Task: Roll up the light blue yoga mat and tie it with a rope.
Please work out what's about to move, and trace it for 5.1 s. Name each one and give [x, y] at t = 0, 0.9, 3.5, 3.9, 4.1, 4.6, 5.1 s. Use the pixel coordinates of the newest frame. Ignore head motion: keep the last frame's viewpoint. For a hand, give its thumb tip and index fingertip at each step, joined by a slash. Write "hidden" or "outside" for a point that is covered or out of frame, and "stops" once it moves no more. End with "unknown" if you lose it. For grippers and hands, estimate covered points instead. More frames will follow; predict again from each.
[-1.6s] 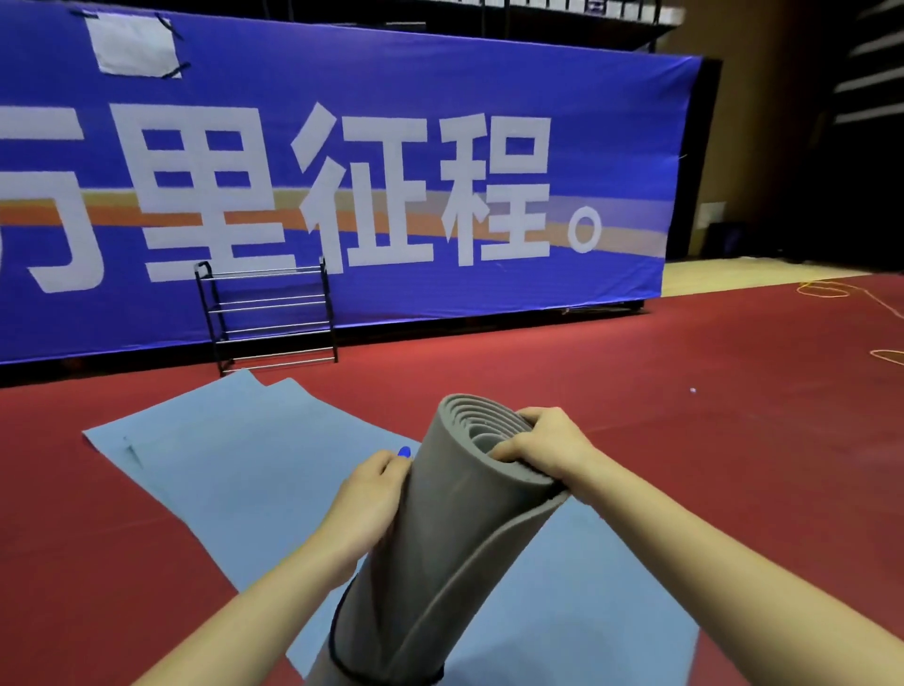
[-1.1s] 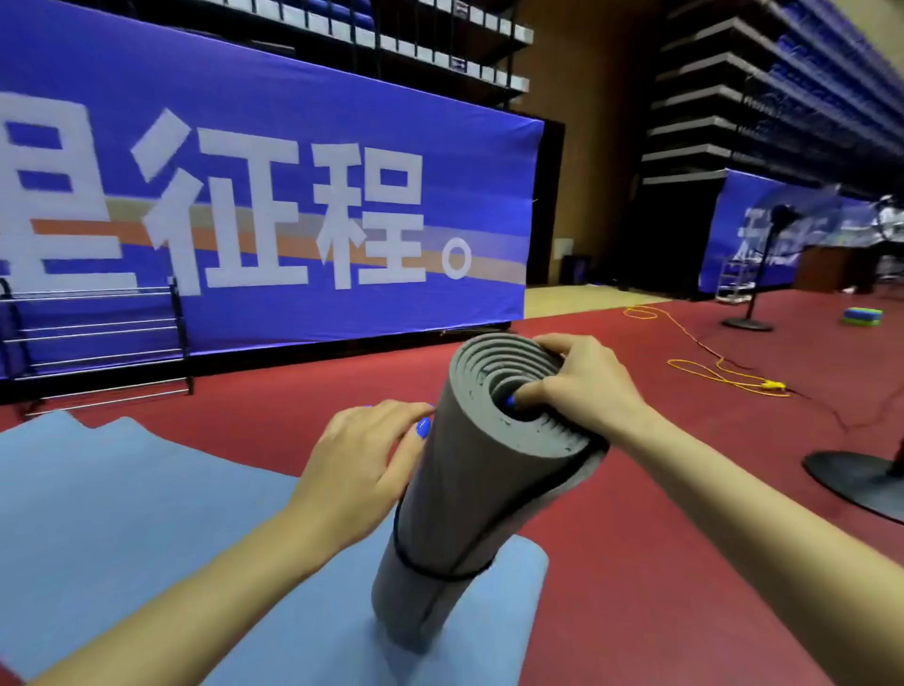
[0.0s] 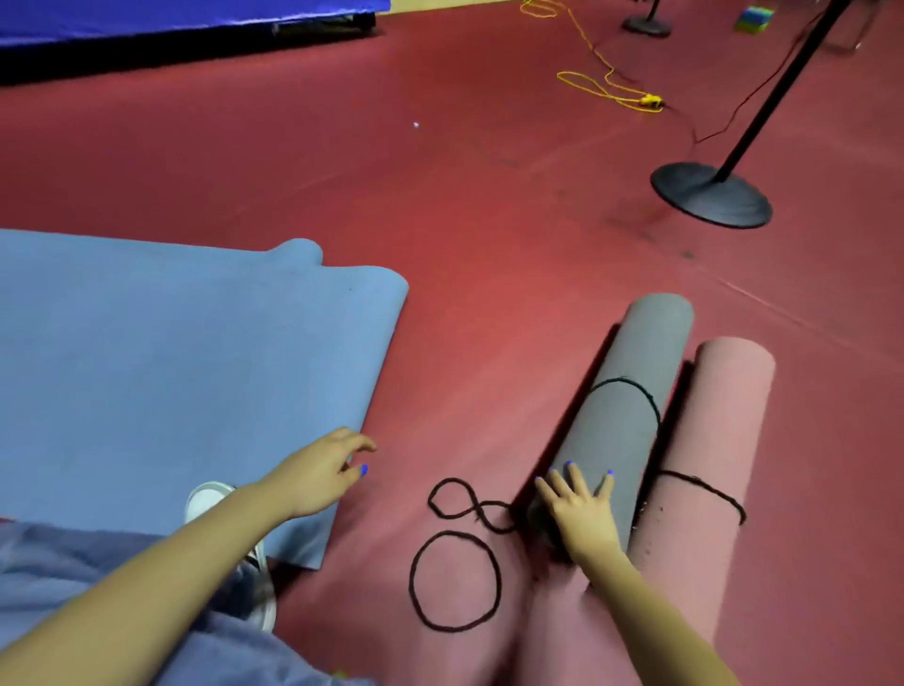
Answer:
dark gray rolled yoga mat: [619, 414] [567, 460] hidden hidden hidden hidden hidden
light blue yoga mat: [155, 375] [155, 375] outside outside outside outside outside
left hand: [365, 464]/[377, 444] [97, 343]/[124, 335] outside outside outside outside outside
right hand: [575, 541]/[556, 500] [317, 521]/[337, 513] [352, 482]/[298, 477] [38, 566]/[21, 557] outside/[60, 566] [84, 517]/[131, 526] [38, 480]/[39, 517]

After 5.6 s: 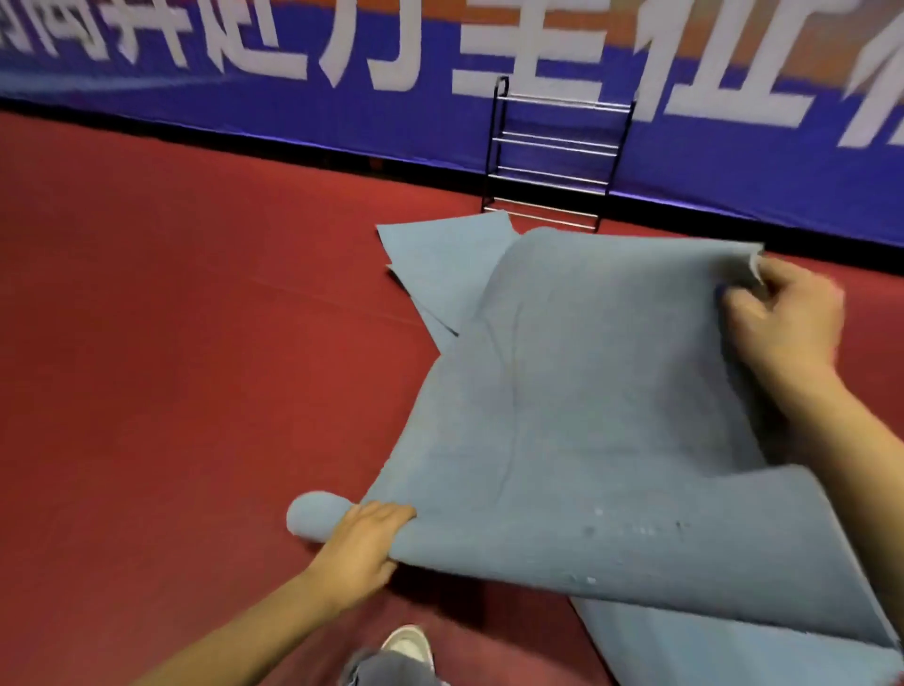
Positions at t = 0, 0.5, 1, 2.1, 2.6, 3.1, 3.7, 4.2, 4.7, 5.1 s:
light blue yoga mat: [579, 403] [653, 402] [630, 468] [536, 394] [532, 390] [499, 381] [441, 327] [452, 356] [636, 390] [653, 429]
left hand: [382, 580]/[416, 530] [454, 479]/[495, 445] [489, 523]/[508, 516] [515, 580]/[520, 576] [540, 458]/[524, 392] [460, 485]/[485, 432] [436, 505]/[452, 444] [493, 483]/[480, 430] [492, 546]/[475, 517] [491, 529]/[479, 501]
right hand: [731, 290]/[728, 292] [820, 437]/[897, 438] [782, 580]/[811, 630] [543, 578]/[552, 571] [544, 572]/[522, 568] [578, 376]/[550, 390] [442, 348]/[412, 332] [465, 345]/[432, 337] [685, 357]/[722, 317] [608, 531]/[621, 527]

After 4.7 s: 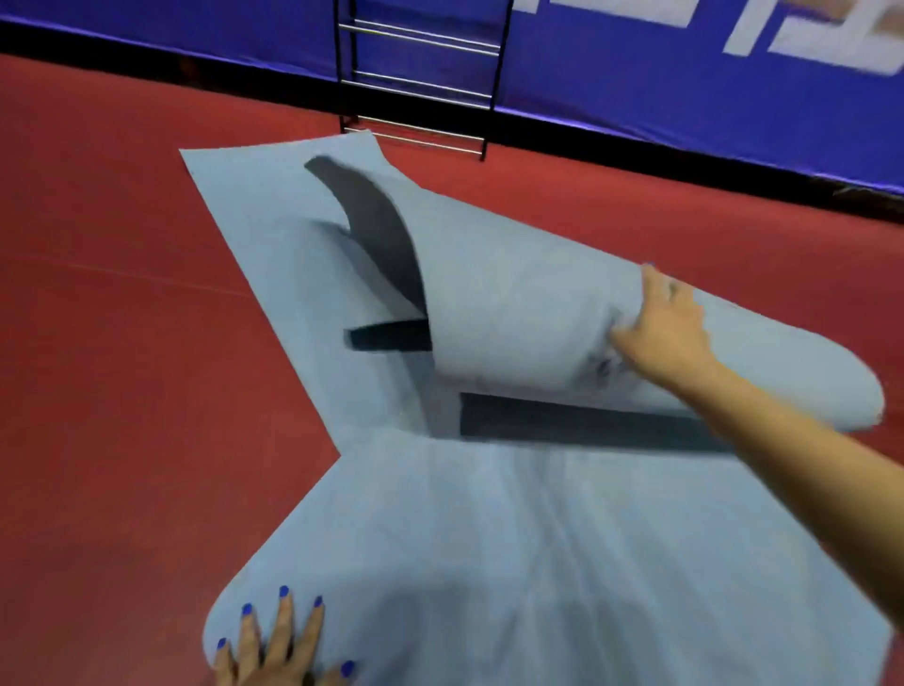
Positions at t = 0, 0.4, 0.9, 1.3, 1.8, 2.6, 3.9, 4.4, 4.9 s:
light blue yoga mat: [551, 382] [576, 432] [575, 443] [555, 458] [548, 462] [438, 460] [436, 482] [433, 492] [430, 502]
left hand: [349, 668]/[329, 605] [347, 636]/[332, 582] [338, 654]/[315, 655] outside [327, 520]/[273, 516] [145, 626]/[116, 676] outside outside outside
right hand: [619, 324]/[668, 256] [528, 670]/[543, 597] outside outside outside outside outside outside outside

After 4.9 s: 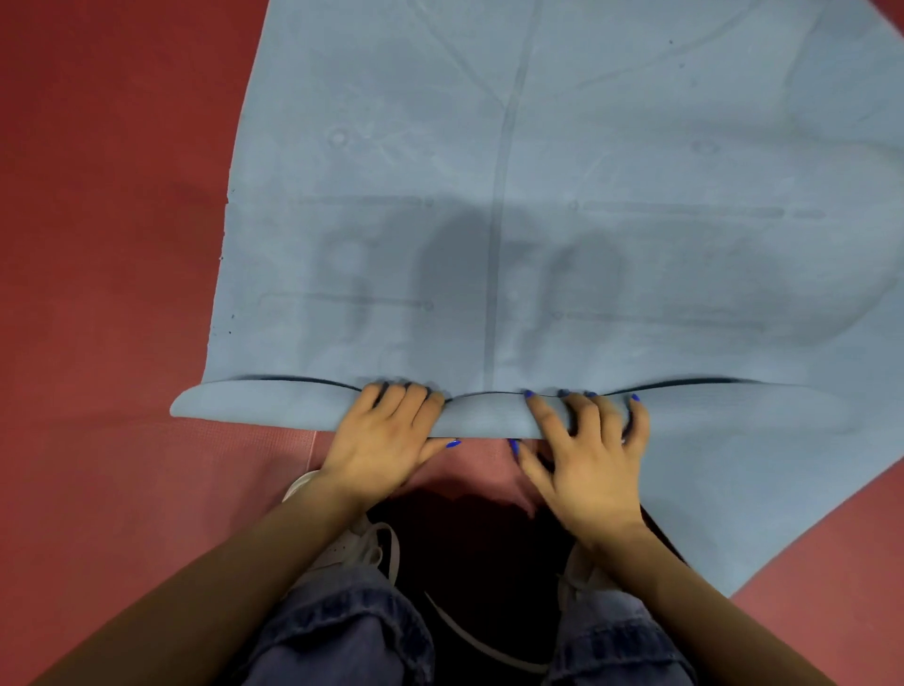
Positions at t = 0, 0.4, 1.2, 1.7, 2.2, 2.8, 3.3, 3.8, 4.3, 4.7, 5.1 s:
light blue yoga mat: [506, 177] [502, 182] [505, 209] [505, 218] [503, 218] [500, 234] [498, 238] [499, 242] [504, 247] stops
left hand: [455, 428]/[431, 388] [452, 427]/[429, 393] [478, 410]/[450, 413] [466, 409]/[444, 415] [462, 400]/[447, 408] [466, 398]/[453, 349] [467, 393]/[457, 331] [476, 392]/[460, 331] [438, 400]/[404, 394] [414, 383]/[395, 391] [423, 364]/[409, 385]
right hand: [525, 434]/[538, 390] [513, 430]/[512, 401] [512, 446]/[512, 427] [478, 454]/[490, 421] [482, 435]/[511, 424] [507, 418]/[529, 429] [532, 407]/[567, 412] [534, 410]/[575, 424] [533, 406]/[570, 420] [529, 404]/[572, 421] [572, 422]/[575, 411]

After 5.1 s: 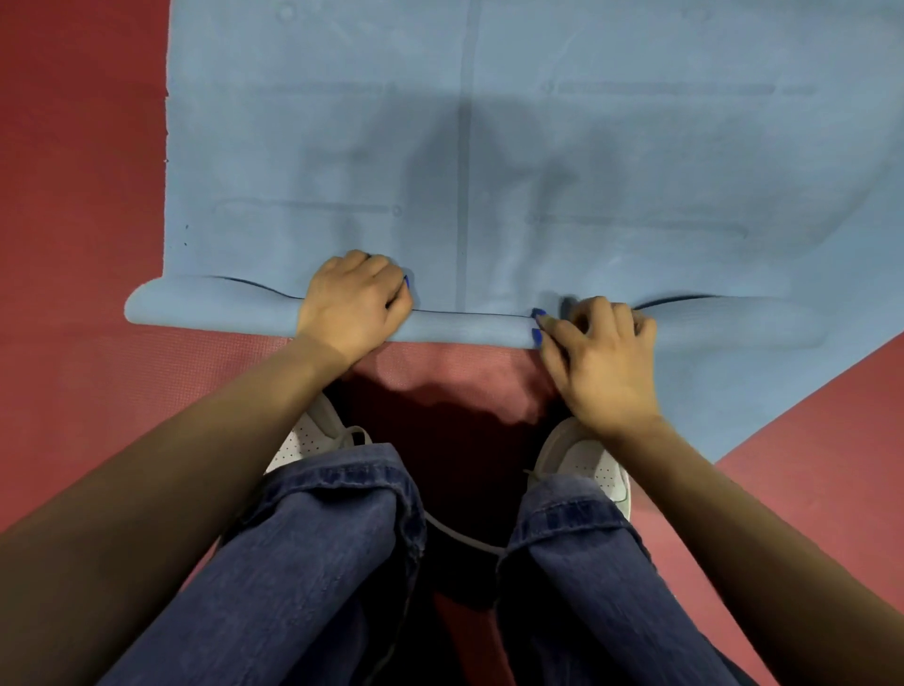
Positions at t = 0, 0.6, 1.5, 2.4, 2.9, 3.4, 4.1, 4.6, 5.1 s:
light blue yoga mat: [473, 141] [472, 152] [471, 167] [475, 148] [468, 162] [470, 163] [481, 145] [480, 123] [483, 136]
left hand: [395, 271]/[381, 293] [397, 269]/[382, 293] [399, 270]/[381, 294] [396, 270]/[379, 294] [394, 272]/[378, 293] [394, 271]/[378, 293] [407, 300]/[383, 296] [357, 292]/[334, 302] [349, 270]/[332, 285]
right hand: [547, 326]/[551, 317] [574, 335]/[577, 318] [576, 311]/[611, 320] [620, 330]/[617, 316] [632, 332]/[669, 324] [629, 329]/[670, 339] [649, 342]/[684, 338] [659, 330]/[688, 342] [663, 326]/[687, 334]

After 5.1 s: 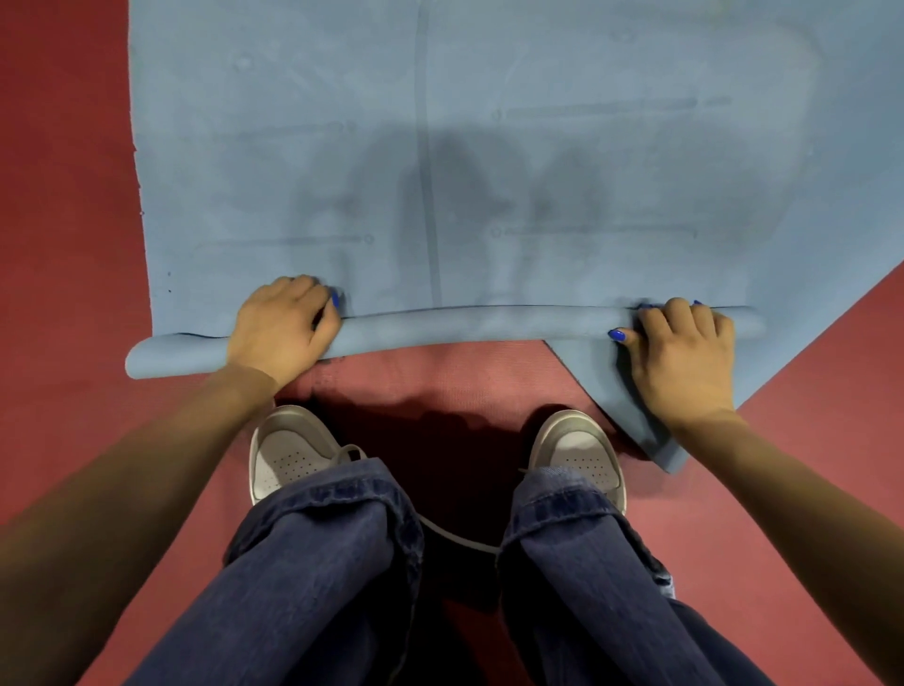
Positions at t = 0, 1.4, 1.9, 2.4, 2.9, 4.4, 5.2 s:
light blue yoga mat: [438, 156] [438, 149] [439, 151] [436, 158] [432, 135] [428, 10] outside
left hand: [327, 296]/[314, 312] [277, 305]/[255, 344] [268, 296]/[249, 325] [278, 275]/[263, 290] [293, 295]/[278, 273] [309, 222]/[264, 211] [348, 229]/[290, 174]
right hand: [634, 314]/[658, 319] [633, 309]/[658, 311] [632, 306]/[657, 310] [624, 300]/[654, 312] [654, 247]/[666, 271] [613, 212]/[634, 205] [620, 137]/[632, 119]

